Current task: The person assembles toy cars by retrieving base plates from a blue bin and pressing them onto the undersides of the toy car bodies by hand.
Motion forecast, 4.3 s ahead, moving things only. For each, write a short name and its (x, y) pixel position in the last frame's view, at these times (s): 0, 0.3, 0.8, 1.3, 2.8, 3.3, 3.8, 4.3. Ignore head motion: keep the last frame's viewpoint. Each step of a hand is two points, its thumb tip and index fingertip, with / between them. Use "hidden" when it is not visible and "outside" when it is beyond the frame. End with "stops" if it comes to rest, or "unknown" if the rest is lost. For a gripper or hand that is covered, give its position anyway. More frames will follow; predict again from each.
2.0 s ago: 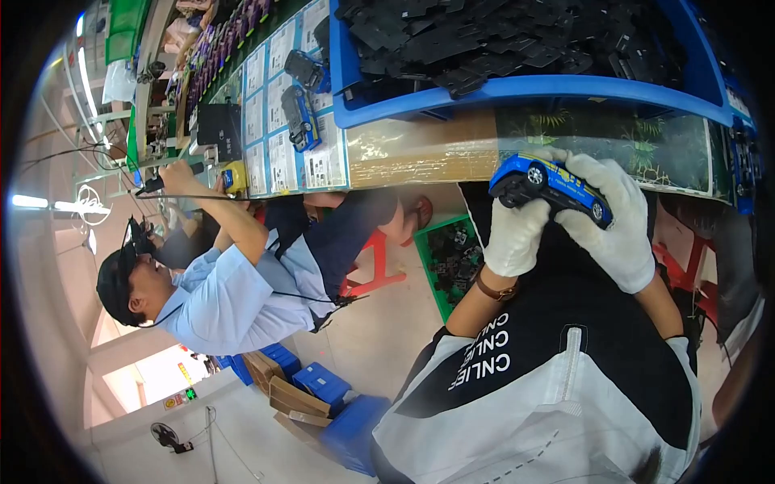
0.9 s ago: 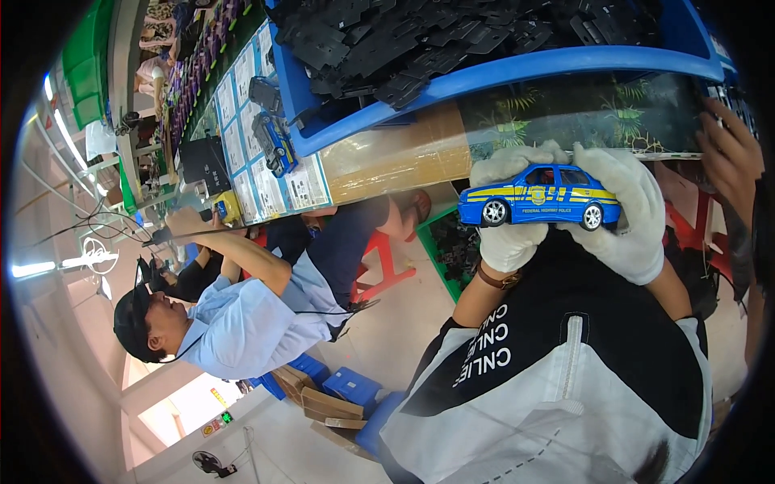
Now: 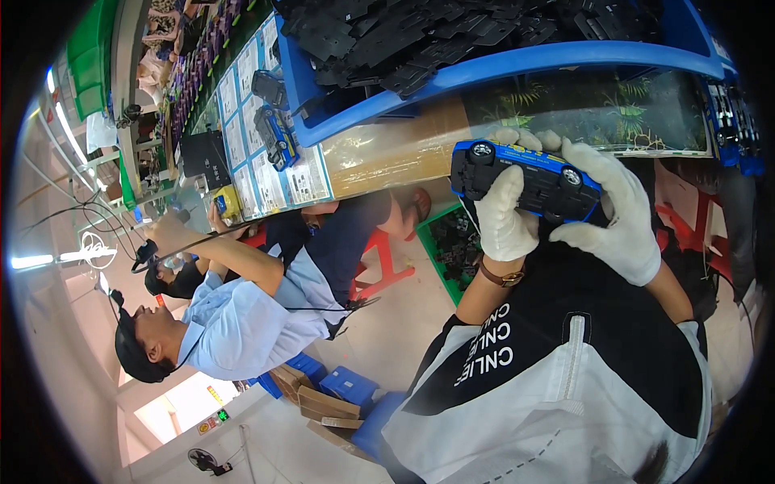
blue toy police car: (527, 178) (526, 179) (518, 177) (530, 175) (555, 186) (568, 182) (552, 185) (559, 179)
black base plate: (528, 189) (526, 182) (518, 178) (532, 176) (609, 169) (655, 104) (676, 118) (660, 143)
left hand: (518, 181)/(509, 138) (512, 164)/(506, 132) (503, 157)/(502, 139) (530, 164)/(512, 133) (463, 181)/(537, 131) (467, 170)/(549, 127) (443, 180)/(534, 128) (458, 170)/(541, 129)
right hand: (558, 233)/(572, 151) (558, 223)/(573, 150) (560, 230)/(575, 160) (556, 206)/(560, 142) (610, 190)/(610, 163) (627, 148)/(618, 130) (641, 158)/(629, 122) (608, 171)/(627, 111)

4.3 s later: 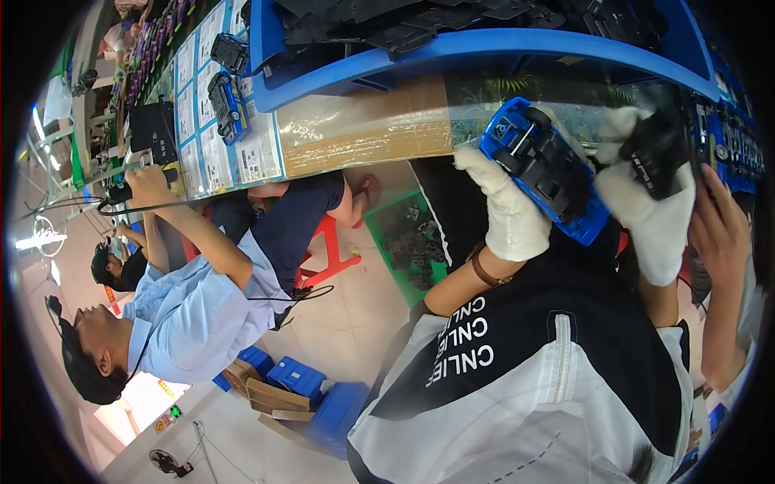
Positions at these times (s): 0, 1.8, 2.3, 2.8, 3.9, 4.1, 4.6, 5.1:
blue toy police car: (544, 171) (540, 173) (529, 182) (548, 160) (528, 246) (523, 234) (495, 230) hidden
black base plate: (658, 148) hidden hidden hidden (471, 227) (443, 227) hidden hidden
left hand: (436, 152)/(526, 118) (464, 113)/(554, 129) (456, 125)/(543, 138) (460, 109)/(553, 113) (496, 211)/(509, 187) (465, 196)/(487, 173) (402, 240)/(482, 174) (541, 176)/(560, 175)
right hand: (604, 168)/(625, 113) (704, 131)/(709, 123) unknown

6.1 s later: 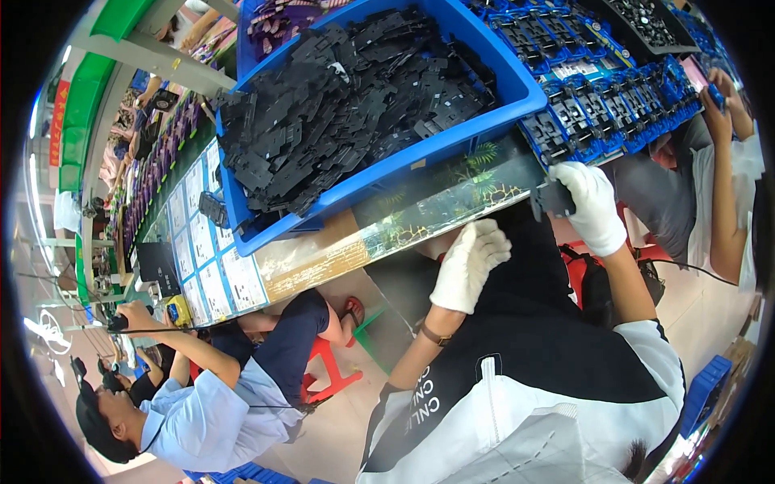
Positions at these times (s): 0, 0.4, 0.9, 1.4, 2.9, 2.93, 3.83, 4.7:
black base plate: (551, 200) (574, 305) (536, 266) (503, 227) (452, 244) (452, 245) (245, 273) (207, 251)
blue toy police car: (551, 139) (525, 228) (479, 239) (474, 236) (453, 242) (452, 243) (248, 273) (210, 252)
left hand: (466, 227)/(493, 226) (513, 214)/(526, 196) (482, 237)/(468, 208) (410, 248)/(455, 204) (436, 241)/(424, 210) (437, 241)/(424, 210) (238, 275)/(237, 269) (421, 246)/(431, 224)
right hand: (562, 194)/(557, 174) (555, 275)/(565, 267) (512, 266)/(522, 240) (487, 253)/(501, 177) (480, 247)/(475, 216) (480, 247)/(476, 216) (536, 216)/(525, 198) (581, 213)/(587, 203)

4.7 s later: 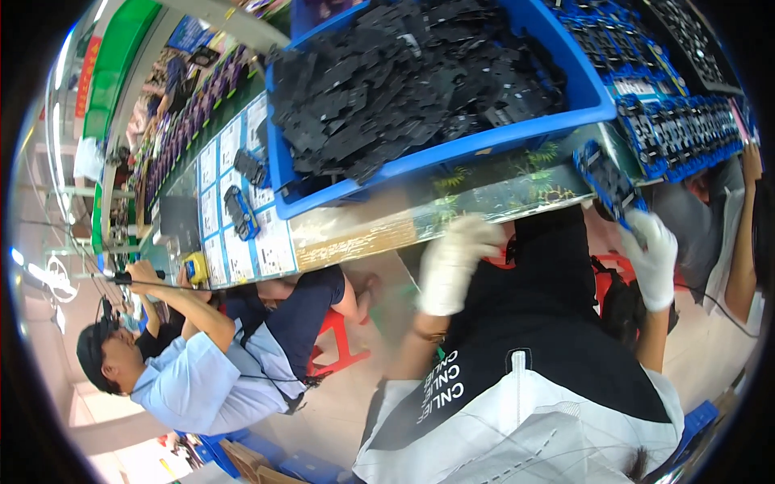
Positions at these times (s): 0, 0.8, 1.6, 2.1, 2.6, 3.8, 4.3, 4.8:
blue toy police car: (609, 184) (463, 259) (445, 264) (457, 257) (456, 232) (460, 237) (451, 240) (230, 244)
black base plate: hidden hidden (479, 57) (503, 77) (469, 231) (460, 240) (448, 245) (228, 242)
left hand: (470, 237)/(481, 216) (407, 271)/(452, 225) (387, 269)/(437, 233) (392, 266)/(450, 222) (402, 262)/(439, 202) (451, 236)/(438, 202) (447, 244)/(444, 221) (227, 250)/(221, 250)
right hand: (625, 230)/(632, 221) (391, 80)/(363, 53) (510, 64)/(466, 35) (524, 105)/(507, 49) (488, 262)/(480, 220) (496, 261)/(493, 215) (492, 258)/(493, 212) (578, 235)/(571, 216)

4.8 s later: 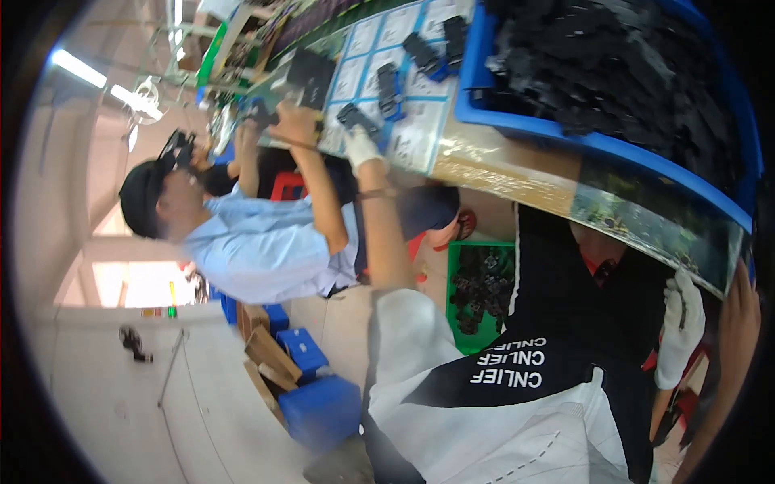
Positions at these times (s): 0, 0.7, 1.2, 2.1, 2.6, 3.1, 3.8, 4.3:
blue toy police car: (358, 122) (367, 103) stops
black base plate: (357, 120) (365, 101) stops
blue toy police car: hidden (750, 249) (667, 266) (607, 241) (616, 237) (598, 217) (598, 224) (602, 223)
black base plate: hidden hidden hidden (689, 83) (681, 91) (604, 210) (599, 227) (601, 226)
left hand: (353, 126)/(345, 124) (399, 140)/(404, 128) (619, 255)/(662, 240) (560, 218)/(608, 210) (565, 211)/(617, 202) (551, 211)/(610, 182) (602, 223)/(597, 178) (600, 223)/(598, 183)
right hand: (676, 295)/(681, 275) (712, 287)/(732, 281) (645, 332)/(659, 319) (707, 85)/(684, 61) (672, 95)/(684, 75) (634, 267)/(635, 224) (646, 260)/(666, 211) (628, 267)/(637, 225)

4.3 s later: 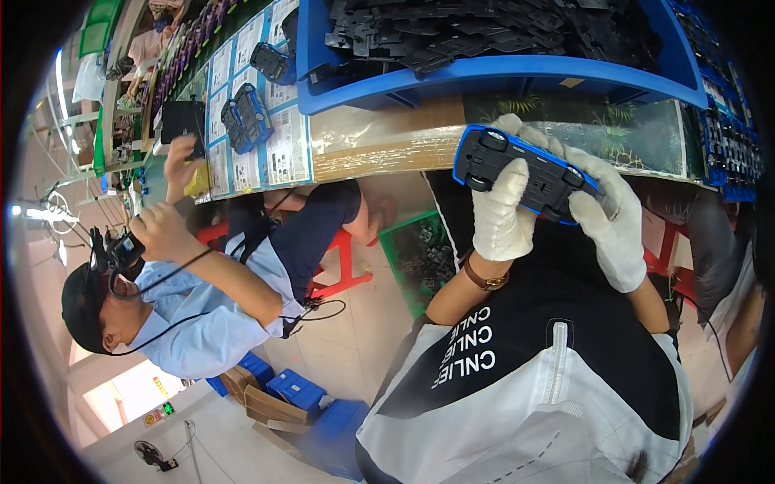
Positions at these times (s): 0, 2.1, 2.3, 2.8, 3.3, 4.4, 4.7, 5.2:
blue toy police car: (526, 173) (237, 105) stops
black base plate: (524, 177) (235, 104) stops
blue toy police car: hidden (548, 157) (507, 168) (518, 171) (515, 152) (513, 157) (518, 161) (520, 159)
black base plate: hidden hidden hidden outside (535, 158) (516, 159) stops
left hand: (523, 167)/(506, 119) (436, 147)/(503, 85) (399, 153)/(475, 116) (417, 150)/(497, 111) (434, 193)/(486, 111) (507, 149)/(484, 108) (513, 152)/(484, 109) (519, 150)/(494, 116)
right hand: (574, 203)/(569, 151) (593, 237)/(601, 212) (622, 74)/(612, 53) outside (541, 189)/(526, 122) (556, 196)/(554, 141) (565, 188)/(562, 139) (562, 199)/(566, 143)

